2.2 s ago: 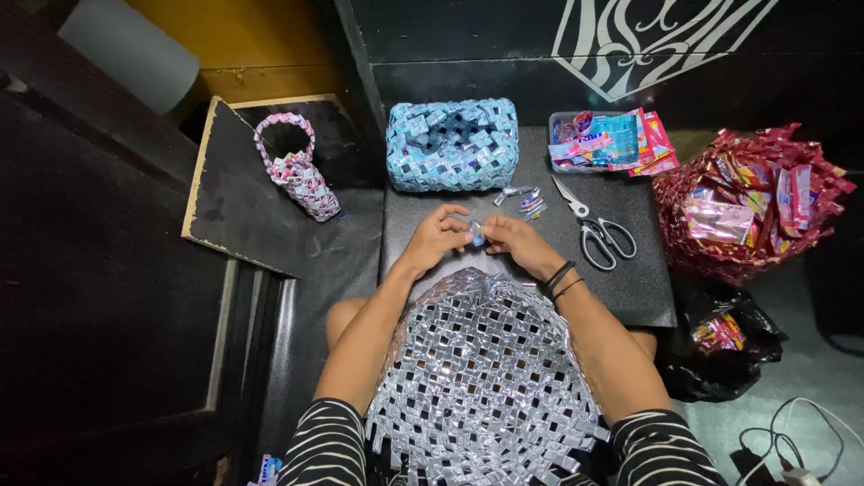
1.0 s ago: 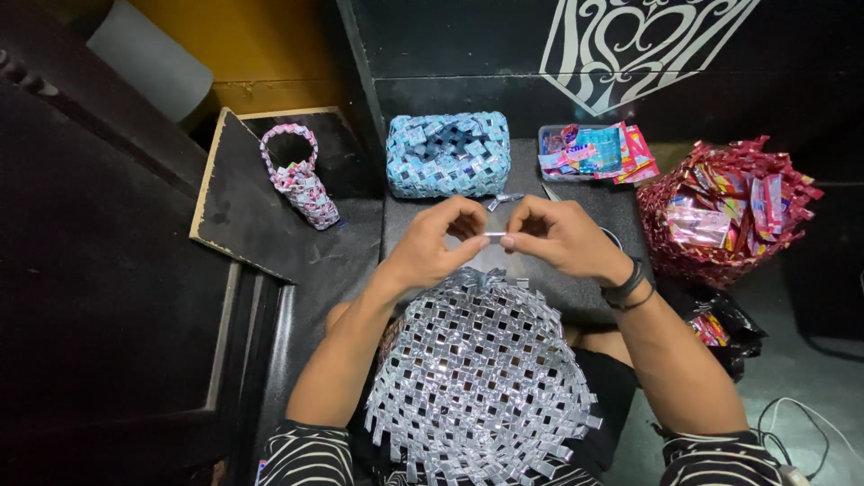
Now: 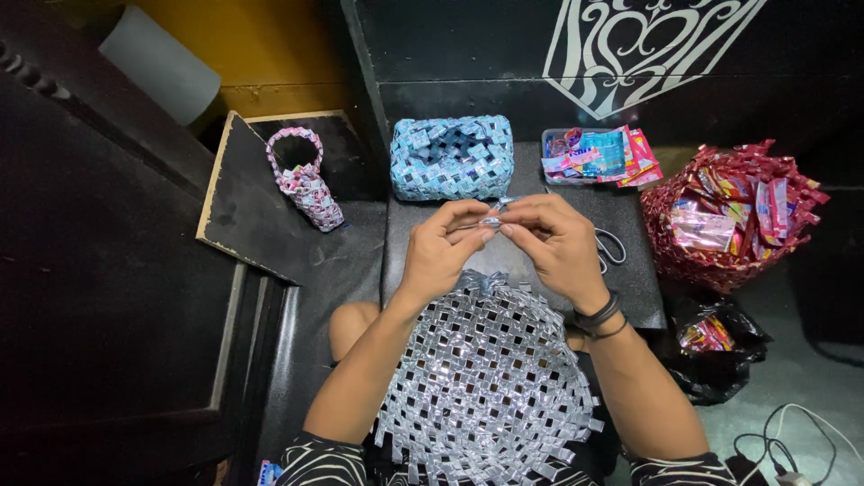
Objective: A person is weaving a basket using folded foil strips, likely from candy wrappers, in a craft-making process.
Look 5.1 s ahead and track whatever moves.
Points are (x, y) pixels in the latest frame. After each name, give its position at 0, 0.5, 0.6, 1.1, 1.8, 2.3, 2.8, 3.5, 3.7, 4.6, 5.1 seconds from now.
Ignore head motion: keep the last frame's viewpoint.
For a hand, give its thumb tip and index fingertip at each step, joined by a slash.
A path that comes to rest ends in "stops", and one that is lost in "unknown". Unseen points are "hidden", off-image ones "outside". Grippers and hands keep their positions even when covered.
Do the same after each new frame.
folded silver foil strip: (491, 221) (487, 220) (488, 217) (496, 221) (504, 222) (507, 230) stops
left hand: (492, 233)/(487, 205) (474, 220)/(476, 204) (477, 220)/(478, 202) (487, 227)/(488, 211) (493, 226)/(495, 218) (502, 232)/(507, 226) (499, 229)/(505, 219) (498, 229)/(501, 221) (497, 226)/(500, 220) (505, 234)/(507, 228) (501, 232)/(504, 226)
right hand: (503, 225)/(504, 215) (500, 228)/(504, 219) (500, 225)/(505, 217) (499, 225)/(502, 211) (515, 227)/(518, 215) (510, 239)/(510, 225) (517, 233)/(516, 224) (515, 232)/(514, 227) (511, 231)/(511, 223) (514, 241)/(516, 226) (509, 241)/(512, 230)

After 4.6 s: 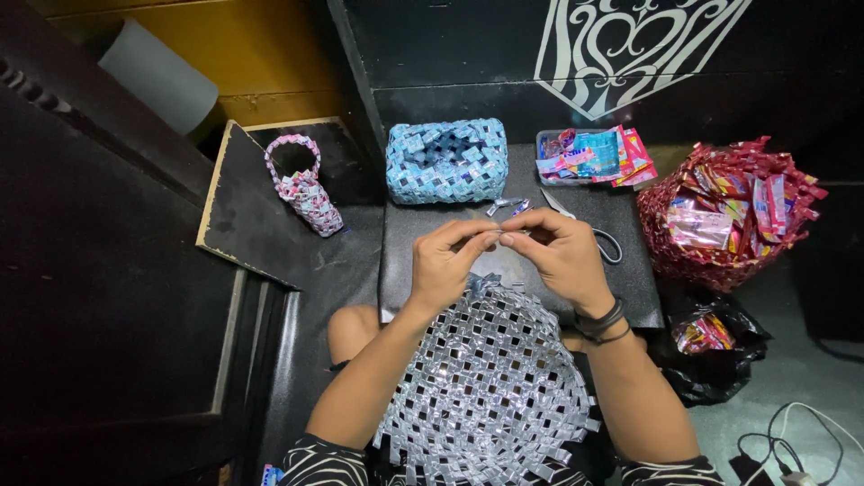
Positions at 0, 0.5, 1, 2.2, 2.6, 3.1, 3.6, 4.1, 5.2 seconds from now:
folded silver foil strip: (498, 231) (495, 231) (497, 236) (488, 221) (486, 232) (486, 227) (483, 230) (481, 227) hidden
left hand: (495, 234)/(496, 227) (491, 232)/(494, 226) (489, 234)/(491, 232) (481, 227)/(482, 226) (470, 239)/(475, 240) (468, 237)/(471, 241) (476, 240)/(477, 221) (474, 233)/(473, 222) (440, 299)/(441, 298)
right hand: (504, 240)/(505, 225) (499, 241)/(502, 230) (506, 239)/(508, 235) (496, 222)/(494, 223) (501, 230)/(499, 234) (510, 223)/(506, 225) (490, 241)/(496, 217) (496, 233)/(496, 223) (487, 335)/(485, 332)

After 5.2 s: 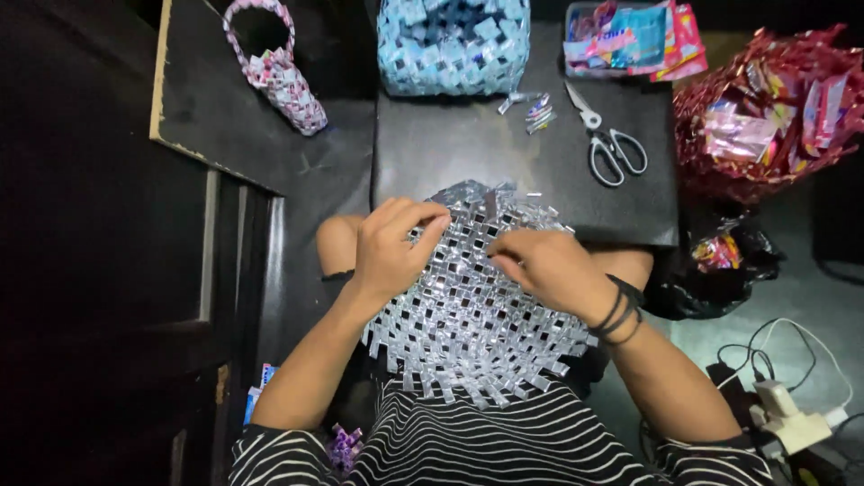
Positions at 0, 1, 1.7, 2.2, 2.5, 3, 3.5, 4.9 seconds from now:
folded silver foil strip: hidden hidden hidden hidden hidden hidden (512, 76) (480, 107)
silver woven foil basket: (479, 294) (485, 304) (480, 306) (486, 286) (483, 244) (478, 239) (480, 244) (479, 249)
left hand: (447, 216)/(447, 214) (429, 225)/(412, 199) (465, 231)/(460, 198) (444, 170)/(450, 161) (467, 123)/(482, 93) (477, 108)/(482, 94) (476, 113)/(475, 109) (483, 129)/(472, 125)
right hand: (498, 256)/(495, 252) (497, 355)/(480, 347) (503, 334)/(504, 334) (562, 215)/(570, 211) (561, 142)/(568, 147) (552, 117)/(554, 119) (523, 72)/(514, 73) (495, 92)/(489, 95)

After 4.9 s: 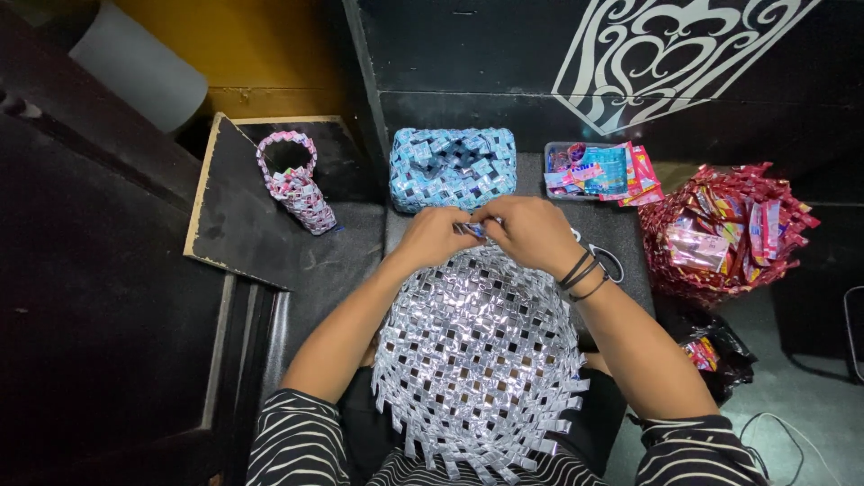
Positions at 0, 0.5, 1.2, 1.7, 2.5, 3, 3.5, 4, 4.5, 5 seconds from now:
left hand: (477, 246)/(468, 241) (470, 244)/(471, 232) (461, 234)/(465, 224) (460, 236)/(462, 224) (455, 236)/(460, 218) (455, 240)/(457, 217) (454, 238)/(459, 225) (454, 238)/(460, 230) stops
right hand: (488, 222)/(483, 222) (490, 227)/(491, 224) (481, 225)/(484, 224) (473, 235)/(474, 220) (479, 230)/(472, 215) (477, 227)/(474, 212) (478, 231)/(473, 218) (476, 229)/(475, 219) (478, 229)/(476, 220) (486, 232)/(489, 225)

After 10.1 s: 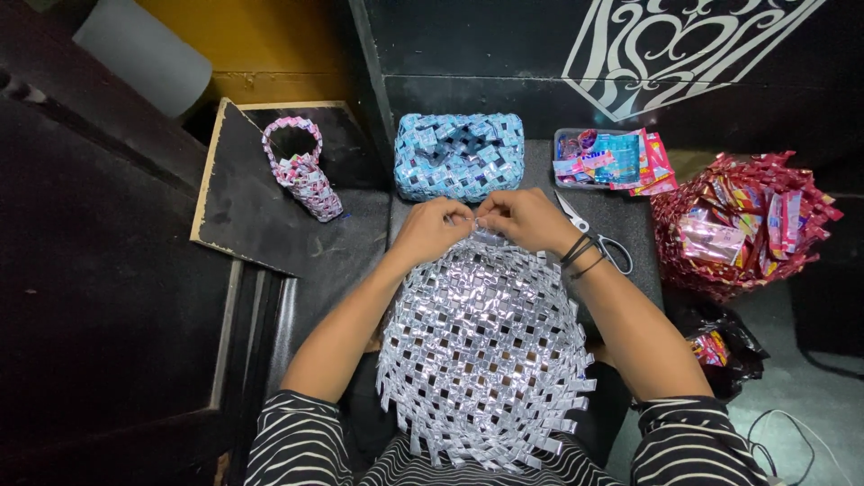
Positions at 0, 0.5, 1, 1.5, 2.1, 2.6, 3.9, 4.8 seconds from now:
folded silver foil strip: (477, 220) (479, 215) (481, 211) (486, 214) (488, 214) stops
left hand: (467, 228)/(468, 222) (470, 225)/(471, 222) (474, 224)/(475, 219) (473, 220)/(473, 216) (466, 223)/(465, 223) (477, 223)/(477, 220) (484, 226)/(482, 213) (482, 216)/(483, 212)
right hand: (485, 224)/(485, 221) (485, 207)/(483, 206) (485, 199)/(477, 196) (493, 212)/(504, 181) (517, 219)/(513, 211) (492, 198)/(500, 197) (496, 196)/(501, 194) (494, 207)/(502, 197)

